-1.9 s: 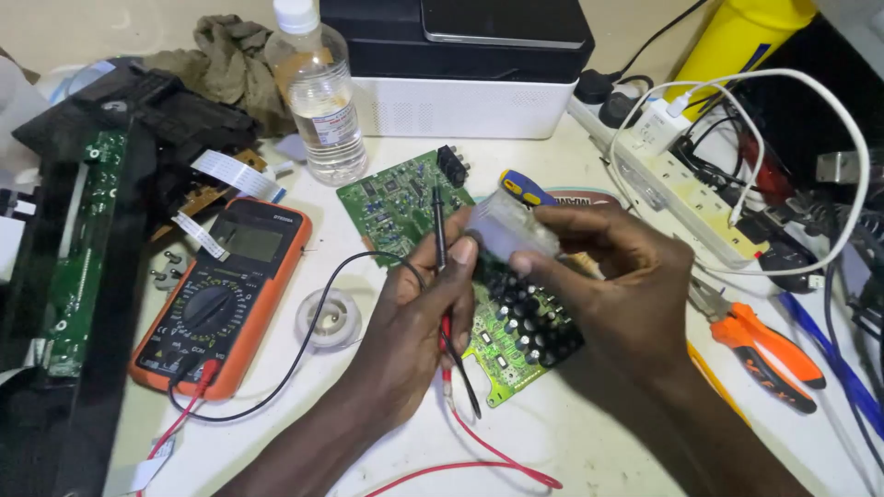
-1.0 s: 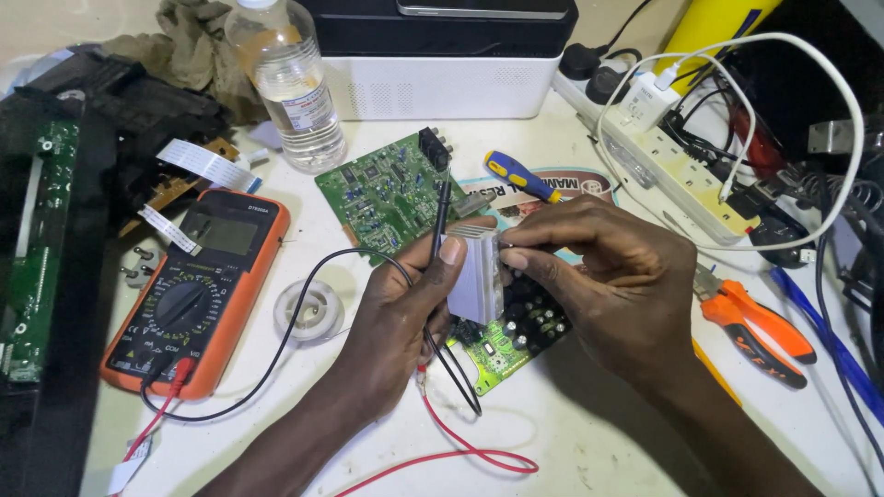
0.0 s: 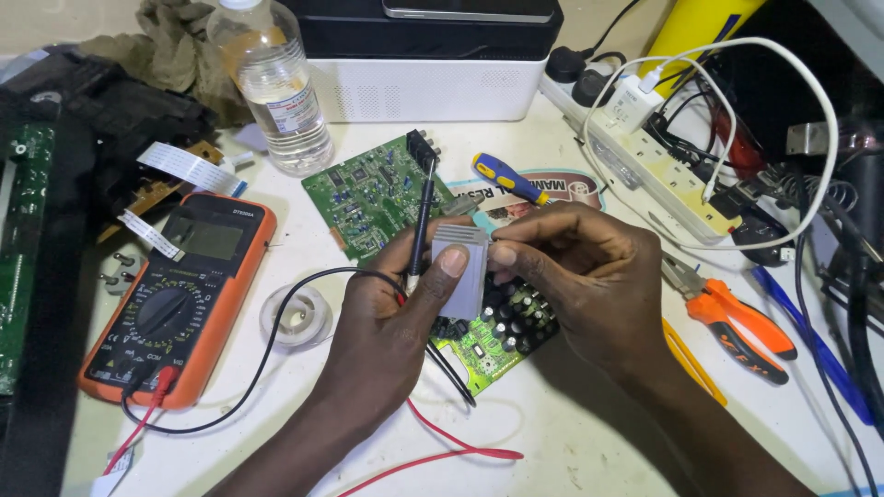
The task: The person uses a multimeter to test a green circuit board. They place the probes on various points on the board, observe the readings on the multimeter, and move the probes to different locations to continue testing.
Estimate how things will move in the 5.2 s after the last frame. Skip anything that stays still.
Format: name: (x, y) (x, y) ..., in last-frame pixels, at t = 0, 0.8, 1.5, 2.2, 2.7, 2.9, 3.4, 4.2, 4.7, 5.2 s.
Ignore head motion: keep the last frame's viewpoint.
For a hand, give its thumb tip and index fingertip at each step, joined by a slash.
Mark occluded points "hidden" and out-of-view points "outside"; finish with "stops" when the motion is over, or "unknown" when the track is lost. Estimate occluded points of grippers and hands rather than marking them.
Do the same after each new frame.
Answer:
green circuit board: (417, 248) (417, 248) (417, 248) (427, 253) (473, 173) (602, 98) (489, 199) (441, 270) (405, 276) (405, 276)
silver finned heat sink: (460, 272) (474, 284) (473, 290) (320, 197) (273, 176) (236, 161) (154, 167) (269, 216) (449, 272) (596, 179)
red multimeter probe: (402, 293) (414, 310) (418, 316) (317, 314) (289, 304) (266, 290) (257, 280) (319, 317) (413, 350) (417, 319)
black multimeter probe: (423, 221) (436, 235) (441, 239) (252, 121) (190, 111) (138, 89) (89, 89) (258, 113) (375, 221) (446, 227)
left hand: (459, 251)/(482, 224) (475, 266)/(494, 237) (475, 269)/(498, 251) (277, 153)/(322, 175) (211, 138)/(262, 131) (152, 117)/(233, 127) (57, 113)/(215, 106) (235, 134)/(350, 166) (417, 241)/(435, 234) (426, 242)/(481, 236)
right hand: (494, 252)/(504, 239) (527, 259)/(515, 275) (518, 261)/(522, 287) (482, 310)/(503, 247) (568, 249)/(574, 169) (663, 184)/(723, 111) (586, 258)/(592, 191) (521, 315)/(500, 252) (498, 323)/(482, 231) (600, 191)/(612, 173)

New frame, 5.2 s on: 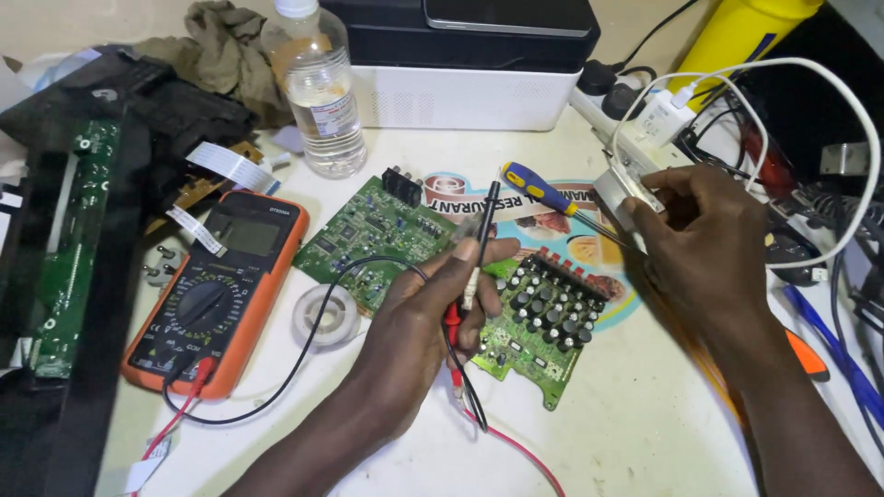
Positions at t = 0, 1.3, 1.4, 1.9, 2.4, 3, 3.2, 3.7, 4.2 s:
red multimeter probe: (453, 320) (470, 308) (479, 307) (675, 167) (643, 186) (516, 292) (487, 269) (447, 248) (432, 258)
black multimeter probe: (485, 232) (489, 276) (498, 281) (717, 183) (695, 196) (582, 324) (603, 311) (590, 320) (539, 337)
left hand: (467, 246)/(517, 242) (482, 278)/(497, 207) (482, 271)/(506, 219) outside/(512, 308) (499, 318)/(521, 223) (520, 317)/(538, 244) (498, 279)/(495, 259) (429, 237)/(441, 237) (465, 263)/(431, 245)
right hand: (633, 202)/(645, 185) (499, 328)/(486, 331) (499, 339)/(479, 332) (694, 206)/(675, 183) (632, 198)/(655, 193) (515, 330)/(553, 288) (566, 283)/(604, 247) (546, 280)/(561, 248) (499, 302)/(517, 307)

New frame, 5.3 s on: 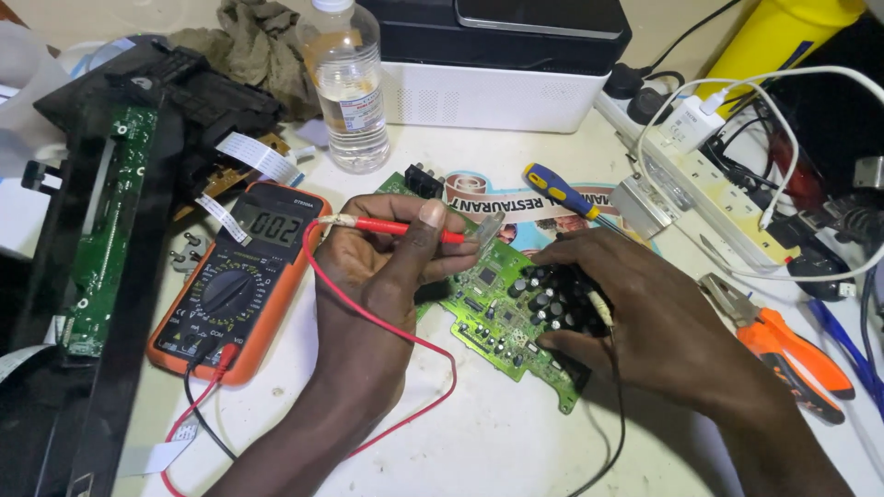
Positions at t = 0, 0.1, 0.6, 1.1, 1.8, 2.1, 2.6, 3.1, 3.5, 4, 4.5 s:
green circuit board: (472, 280) (472, 280) (521, 264) (496, 227) (487, 249) (497, 252) stops
red multimeter probe: (398, 229) (397, 229) (344, 212) (444, 245) (471, 262) (484, 271) (490, 272) (493, 273) (495, 271) (496, 270) (487, 263)
black multimeter probe: (587, 290) (583, 288) (638, 244) (648, 239) (662, 233) (670, 230) (599, 258) (598, 259) stops
left hand: (437, 209)/(443, 215) (432, 208)/(439, 215) (371, 183)/(373, 184) (493, 244)/(490, 247) (502, 272)/(507, 267) (510, 279)/(519, 270) (517, 284)/(522, 270) (516, 284)/(525, 278) (515, 282)/(523, 277) (517, 282)/(524, 276) (515, 280)/(518, 271)
right hand: (541, 342)/(538, 262) (545, 336)/(535, 261) (619, 297)/(579, 238) (622, 244)/(531, 255) (639, 231)/(620, 247) (629, 232)/(602, 216) (561, 261)/(559, 263) (562, 263)/(560, 265) (557, 262)/(559, 265) stops

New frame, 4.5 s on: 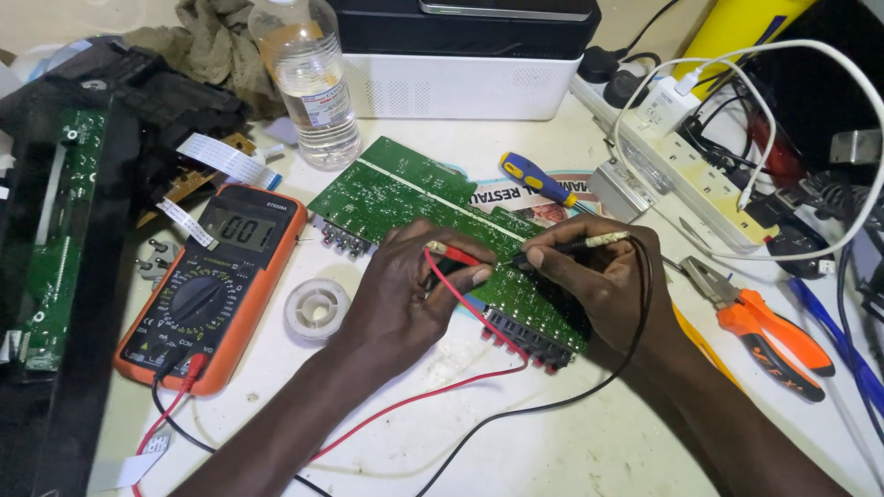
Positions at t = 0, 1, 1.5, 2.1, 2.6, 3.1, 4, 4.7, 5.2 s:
red multimeter probe: (459, 255) (440, 241) (438, 240) (460, 265) (438, 252) (436, 251) (428, 239) stops
black multimeter probe: (566, 248) (555, 258) (554, 254) (578, 250) (559, 254) (554, 257) (554, 259) (552, 274) (554, 269)
left hand: (487, 271)/(491, 262) (475, 264)/(477, 263) (471, 262)/(475, 260) (493, 284)/(498, 276) (467, 266)/(475, 260) (466, 263)/(475, 266) (463, 259)/(467, 258) (468, 260)/(478, 254) (468, 257)/(478, 255)
right hand: (528, 251)/(531, 252) (512, 257)/(514, 257) (512, 256)/(515, 258) (543, 261)/(544, 264) (520, 257)/(522, 254) (513, 260)/(515, 257) (514, 255)/(514, 256) (511, 267)/(515, 263) (515, 265)/(514, 257)

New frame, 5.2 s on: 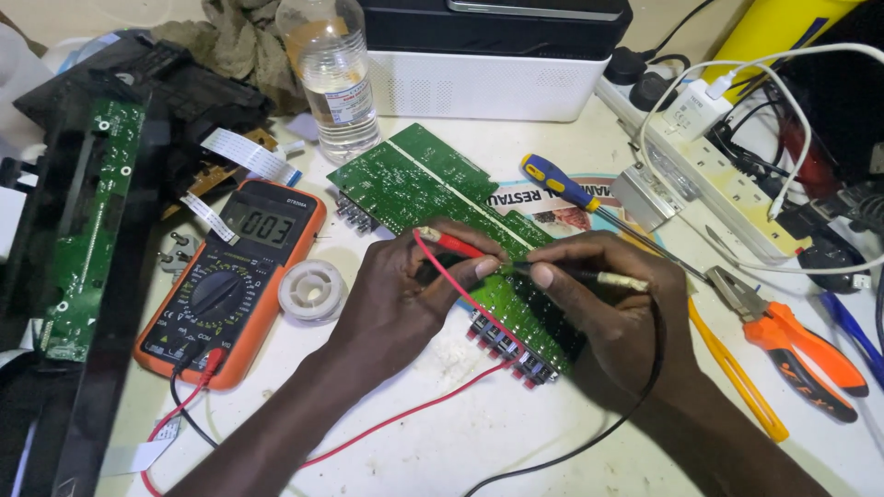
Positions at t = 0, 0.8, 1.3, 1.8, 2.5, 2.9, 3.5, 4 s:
green circuit board: (460, 246) (482, 248) (490, 245) (498, 243) (491, 182) (485, 164) (463, 124) (470, 124)
red multimeter probe: (456, 246) (463, 252) (484, 278) (460, 256) (502, 275) (522, 264) (477, 155) (471, 133)
black multimeter probe: (580, 275) (608, 272) (599, 272) (633, 297) (666, 137) (644, 113) (625, 105) (576, 172)
left hand: (492, 260)/(502, 258) (488, 263)/(496, 258) (516, 297)/(521, 285) (507, 285)/(504, 277) (528, 290)/(539, 277) (539, 276)/(553, 253) (499, 167)/(510, 144) (497, 136)/(499, 120)
right hand: (540, 270)/(538, 261) (567, 280)/(556, 264) (553, 272)/(557, 265) (591, 288)/(594, 274) (623, 119)/(629, 110) (603, 97)/(609, 96) (593, 87)/(603, 73) (550, 163)/(560, 148)

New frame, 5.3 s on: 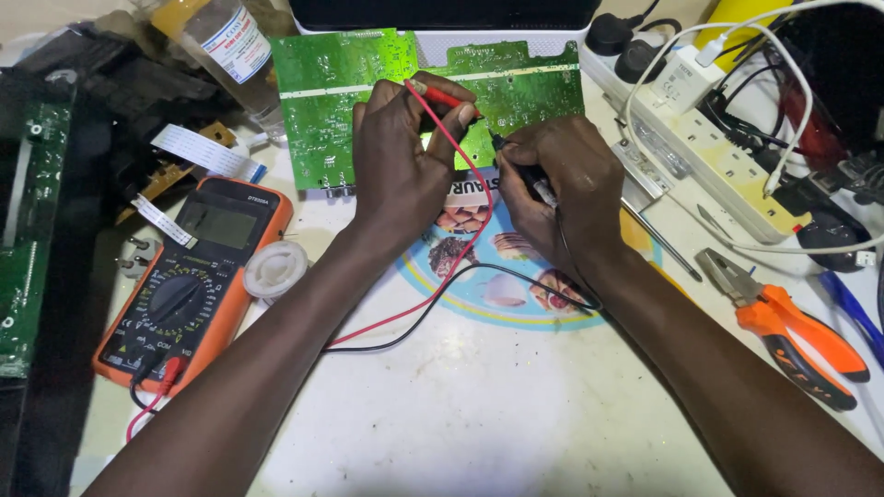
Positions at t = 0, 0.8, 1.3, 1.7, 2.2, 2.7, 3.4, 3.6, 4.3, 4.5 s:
red multimeter probe: (442, 98) (442, 97) (441, 90) (442, 92) (444, 93) (454, 88) (475, 90) stops
black multimeter probe: (525, 168) (523, 172) (523, 170) (523, 171) (524, 170) (556, 164) (552, 166) stops
left hand: (472, 102)/(471, 108) (467, 107)/(467, 101) (462, 104)/(464, 102) (467, 104)/(469, 100) (466, 101)/(471, 100) (483, 98)/(484, 91) (504, 98)/(506, 90) (501, 96)/(503, 90) stops
right hand: (505, 150)/(513, 160) (492, 149)/(509, 163) (495, 147)/(509, 161) (493, 148)/(505, 160) (497, 147)/(503, 162) (533, 143)/(543, 149) stops

